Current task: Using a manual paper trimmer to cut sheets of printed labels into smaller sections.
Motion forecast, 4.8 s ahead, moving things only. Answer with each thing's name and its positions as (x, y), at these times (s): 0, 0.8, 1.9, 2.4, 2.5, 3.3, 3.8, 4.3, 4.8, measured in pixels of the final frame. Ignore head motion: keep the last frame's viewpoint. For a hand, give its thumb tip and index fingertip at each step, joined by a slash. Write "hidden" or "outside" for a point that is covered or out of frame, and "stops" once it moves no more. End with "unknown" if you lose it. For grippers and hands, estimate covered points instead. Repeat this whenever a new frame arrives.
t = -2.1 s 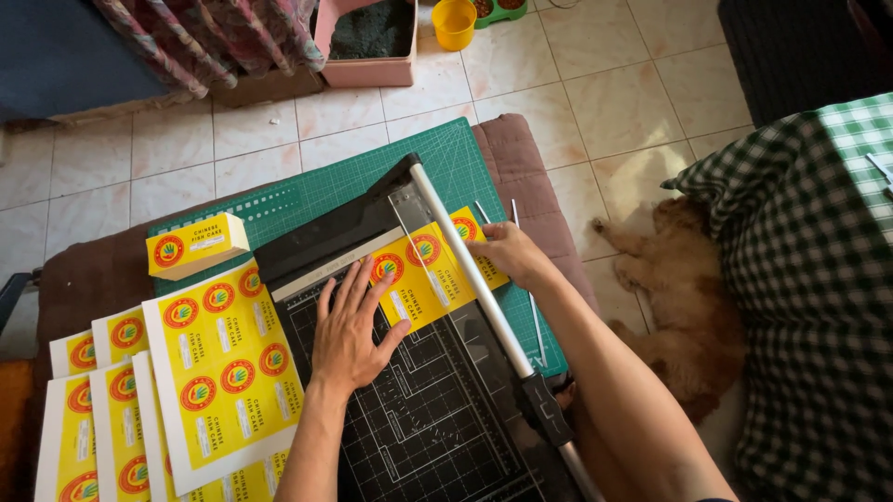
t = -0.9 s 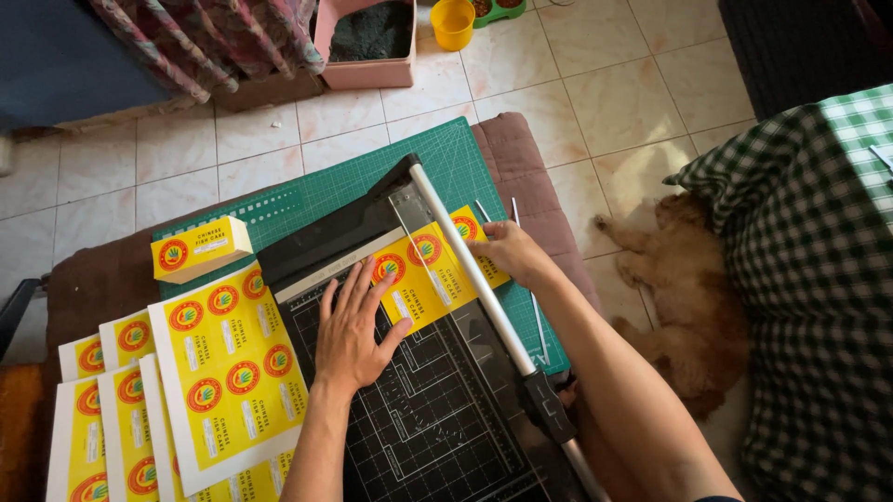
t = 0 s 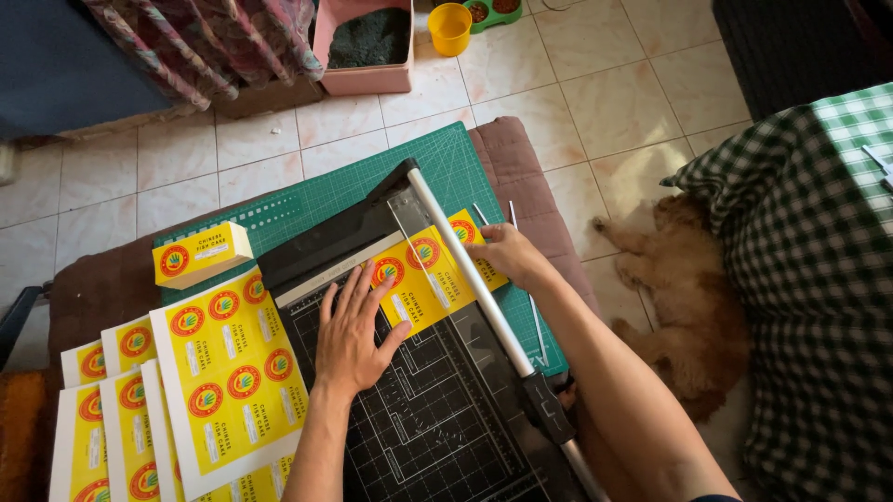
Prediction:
yellow printed label strip: (435, 273) (443, 270) (435, 270) (431, 273) (430, 274) (420, 288) (417, 297) (402, 310) (422, 286)
black trimmer blade slider: (543, 410) (543, 410) (512, 365) (478, 293) (476, 285) (416, 190) (425, 193) (418, 191) (544, 400)
single yellow label: hidden hidden hidden hidden hidden (486, 262) (489, 231) (500, 226) (500, 226)
left hand: (410, 324)/(392, 278) (440, 283)/(412, 240) (429, 249)/(367, 188) (431, 249)/(367, 191) (430, 250)/(368, 193) (420, 254)/(366, 176) (411, 331)/(397, 298) (400, 346)/(385, 322) (415, 322)/(405, 290)
right hand: (455, 249)/(461, 247) (457, 249)/(463, 241) (501, 356)/(533, 351) (459, 290)/(487, 289) (455, 282)/(484, 281) (411, 169)/(436, 179) (490, 262)/(502, 225) (414, 197)/(431, 202) (544, 351)/(556, 361)

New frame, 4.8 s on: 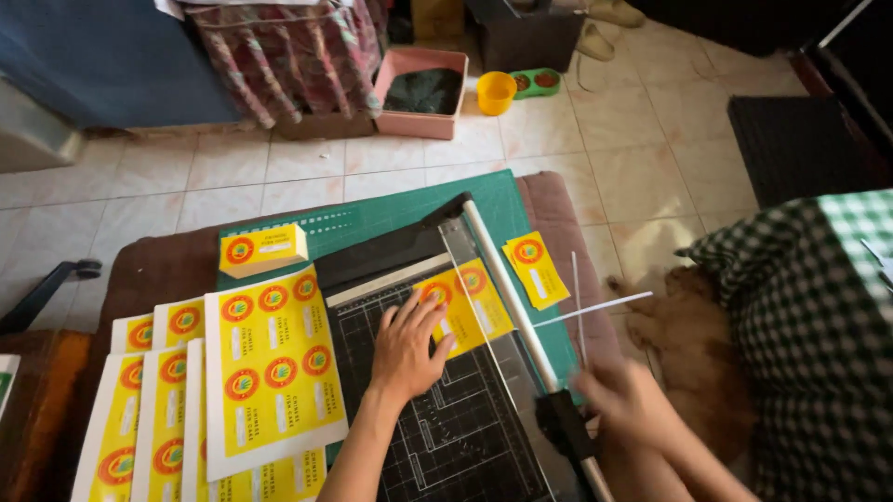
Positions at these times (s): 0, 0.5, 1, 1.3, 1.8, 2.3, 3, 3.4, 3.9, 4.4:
yellow printed label strip: (463, 308) (479, 299) (487, 294) stops
left hand: (454, 340)/(446, 310) (474, 335)/(462, 298) (478, 330)/(456, 282) stops
right hand: (571, 383)/(582, 394) (493, 284)/(495, 280) (498, 278)/(500, 277) stops

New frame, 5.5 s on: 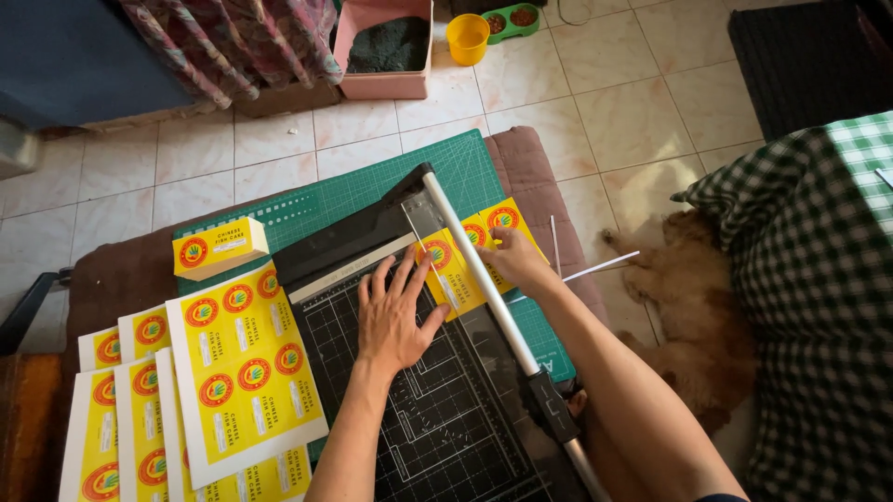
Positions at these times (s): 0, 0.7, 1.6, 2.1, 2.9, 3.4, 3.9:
yellow printed label strip: (465, 266) (464, 267) (467, 268) (464, 266) (466, 265) (455, 265) (445, 269)
black trimmer blade slider: (551, 407) (551, 407) (551, 407) (541, 402) (522, 357) (471, 268) (427, 194)
left hand: (447, 308)/(426, 254) (449, 309)/(428, 254) (430, 249)/(420, 244) (435, 250)/(386, 167) (439, 247)/(388, 190) (438, 247)/(387, 190) (414, 249)/(383, 191)
right hand: (475, 250)/(479, 249) (472, 249)/(477, 250) (474, 246)/(481, 241) (522, 397)/(561, 356) (509, 358)/(538, 360) (460, 272)/(486, 274) (437, 193)/(451, 185)

